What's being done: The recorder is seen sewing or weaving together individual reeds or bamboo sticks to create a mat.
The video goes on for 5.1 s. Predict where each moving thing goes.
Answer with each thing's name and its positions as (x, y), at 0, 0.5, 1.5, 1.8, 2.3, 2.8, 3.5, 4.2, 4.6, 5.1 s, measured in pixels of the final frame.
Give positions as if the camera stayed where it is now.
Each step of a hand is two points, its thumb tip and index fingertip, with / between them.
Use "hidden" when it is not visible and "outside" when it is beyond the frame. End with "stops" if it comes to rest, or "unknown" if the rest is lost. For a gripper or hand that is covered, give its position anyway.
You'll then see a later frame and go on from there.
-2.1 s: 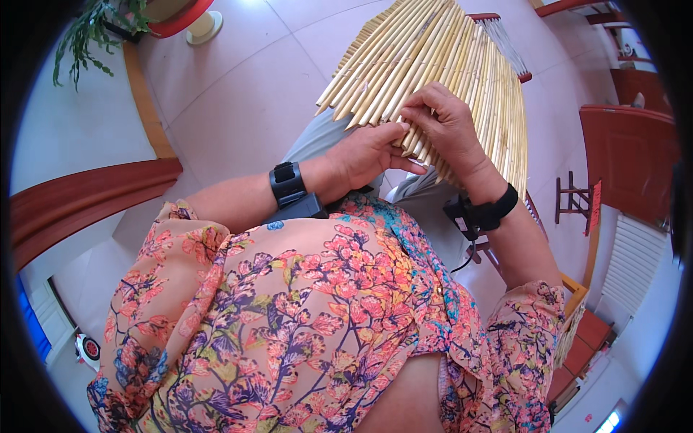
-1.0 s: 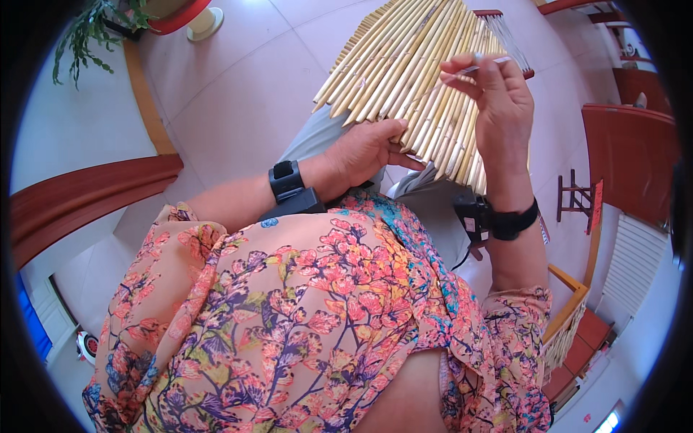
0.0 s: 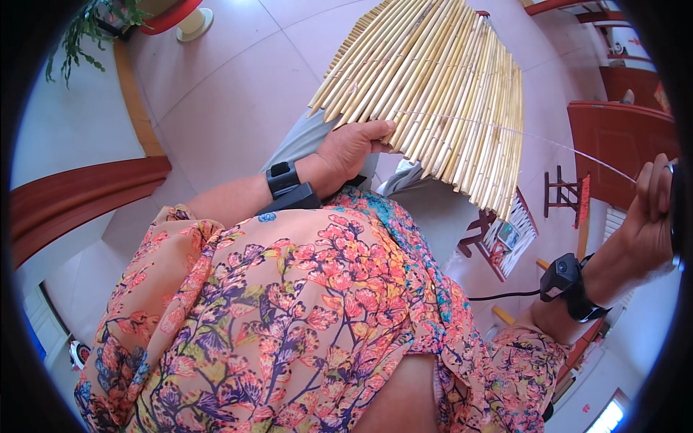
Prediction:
square mat of pale yellow reeds: (435, 78) (426, 79) (433, 67) (431, 67) (430, 69) (430, 69) (434, 59) outside (575, 122) (509, 112)
needle with pale pink thread: (612, 168) (612, 156) (412, 104) (410, 108) (409, 111) (407, 109) (432, 98) (469, 11) hidden hidden
left hand: (391, 120)/(399, 113) (388, 120)/(396, 116) (396, 120)/(405, 121) (395, 121)/(405, 120) (396, 120)/(406, 120) (397, 120)/(405, 123) (395, 104)/(399, 91) outside (511, 140)/(543, 130) (473, 172)/(505, 155)

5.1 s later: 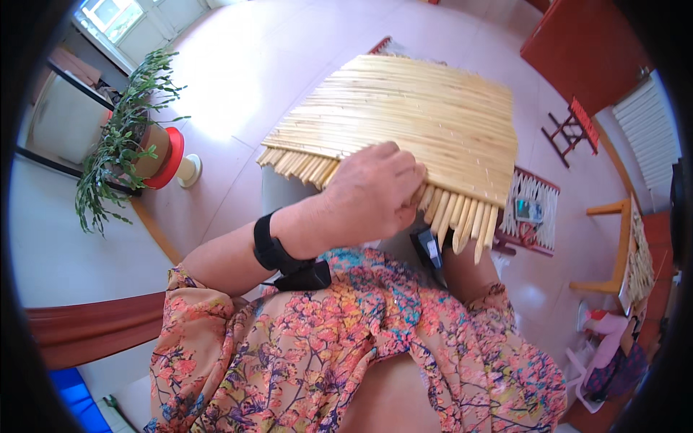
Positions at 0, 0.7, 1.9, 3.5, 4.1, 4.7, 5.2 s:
square mat of pale yellow reeds: (406, 117) (383, 142) (393, 140) (385, 146) stops
left hand: (403, 192)/(420, 160) (373, 211)/(399, 183) (411, 232)/(421, 174) (386, 218)/(417, 190) (388, 217)/(428, 191) (388, 213)/(427, 188) (389, 209)/(426, 185)
right hand: (474, 138)/(433, 116) (422, 193)/(416, 178) (420, 211)/(417, 193) (406, 234)/(409, 216) (405, 238)/(412, 218) (401, 228)/(410, 213) (416, 220)/(413, 209)

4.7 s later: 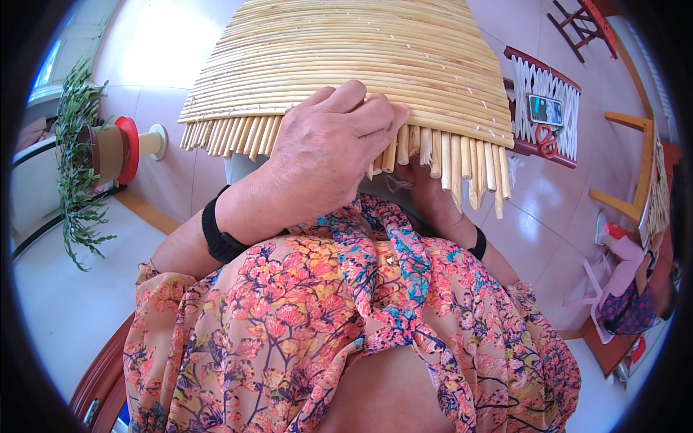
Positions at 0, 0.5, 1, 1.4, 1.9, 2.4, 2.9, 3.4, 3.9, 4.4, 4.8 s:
square mat of pale yellow reeds: (352, 60) (346, 59) (342, 56) (343, 56) (339, 53) (352, 42) (342, 49) (288, 68) (281, 82) (283, 92) (280, 97)
left hand: (359, 148)/(407, 106) (358, 142)/(404, 101) (355, 143)/(401, 103) (361, 135)/(383, 103) (355, 134)/(370, 112) (215, 50)/(197, 45) (207, 87)/(216, 93) (202, 148)/(188, 142) (352, 147)/(322, 64) (343, 155)/(306, 75) (340, 166)/(311, 91)
right hand: (390, 154)/(400, 132) (407, 142)/(401, 129) (400, 142)/(404, 115) (402, 140)/(404, 110) (477, 120)/(462, 99) (525, 117)/(482, 93) (503, 113)/(482, 89) (454, 76)/(431, 49) (458, 78)/(434, 46) (468, 83)/(438, 49) (436, 160)/(429, 132)

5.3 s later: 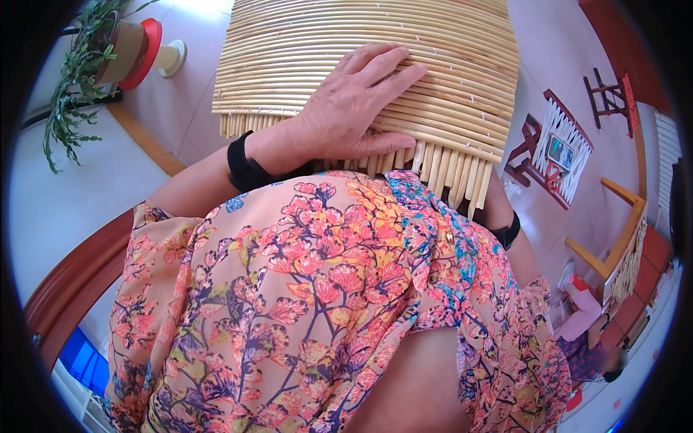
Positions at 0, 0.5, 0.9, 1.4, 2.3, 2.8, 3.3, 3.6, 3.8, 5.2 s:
square mat of pale yellow reeds: (370, 54) (378, 54) (376, 53) (377, 57) (376, 55) (377, 21) (368, 27) (365, 30) (359, 32) (369, 38)
left hand: (408, 135)/(425, 64) (405, 130)/(421, 66) (405, 125)/(416, 65) (407, 128)/(419, 70) (402, 117)/(409, 74) (394, 85)/(398, 32) (397, 91)/(398, 41) (397, 93)/(399, 41) (398, 98)/(403, 46) (394, 105)/(402, 52)
right hand: (450, 156)/(453, 126) (443, 166)/(448, 134) (444, 170)/(451, 137) (445, 177)/(454, 142) (445, 182)/(457, 143) unknown

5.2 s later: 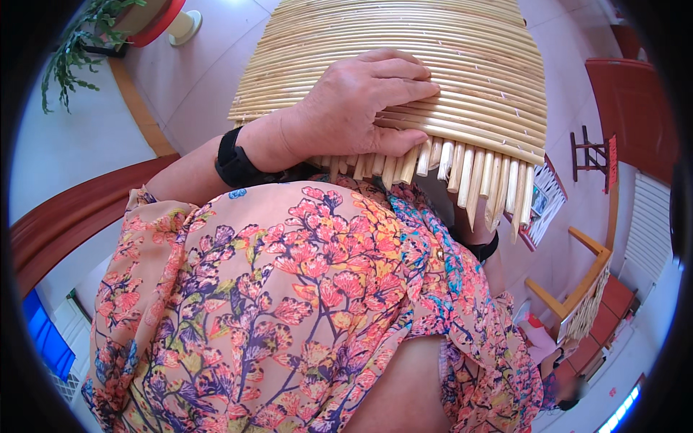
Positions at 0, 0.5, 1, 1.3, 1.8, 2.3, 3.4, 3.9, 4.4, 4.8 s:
square mat of pale yellow reeds: (395, 60) (394, 65) (400, 66) (396, 63) (395, 65) (398, 66) (407, 37) (400, 33) (394, 32) (395, 29)
left hand: (414, 128)/(437, 84) (422, 139)/(441, 91) (427, 139)/(444, 88) (424, 136)/(439, 90) (424, 140)/(420, 110) (428, 134)/(424, 104) (383, 118)/(433, 92) (382, 116)/(434, 86) (417, 129)/(423, 94) (405, 121)/(411, 84)
right hand: (440, 229)/(453, 187) (442, 226)/(455, 186) (446, 220)/(456, 187) (450, 217)/(457, 189) (451, 214)/(454, 192) (453, 200)/(451, 185) (439, 108)/(439, 101) (438, 108)/(439, 102) (437, 115)/(432, 96) (418, 121)/(427, 91)

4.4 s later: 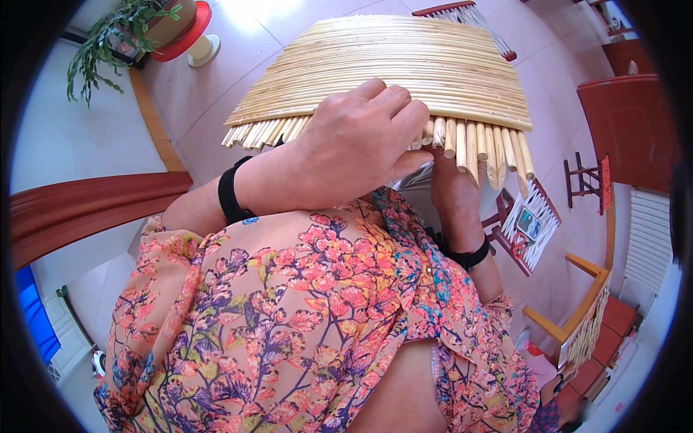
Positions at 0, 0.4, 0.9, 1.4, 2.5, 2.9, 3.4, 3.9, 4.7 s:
square mat of pale yellow reeds: (392, 67) (393, 64) (397, 65) (396, 64) (386, 60) outside outside outside outside
needle with pale pink thread: hidden hidden hidden hidden (397, 157) (426, 111) (369, 58) (366, 26) (371, 22)
left hand: (411, 150)/(416, 119) (401, 143)/(406, 110) (393, 145)/(404, 111) (393, 142)/(405, 107) (396, 122)/(391, 104) (364, 22)/(334, 22) outside outside outside
right hand: (430, 141)/(426, 124) (414, 148)/(421, 121) (419, 148)/(428, 121) (417, 155)/(426, 127) (416, 155)/(410, 144) (478, 96)/(474, 95) (389, 29)/(385, 36) (381, 23)/(375, 23) (388, 28)/(372, 28)

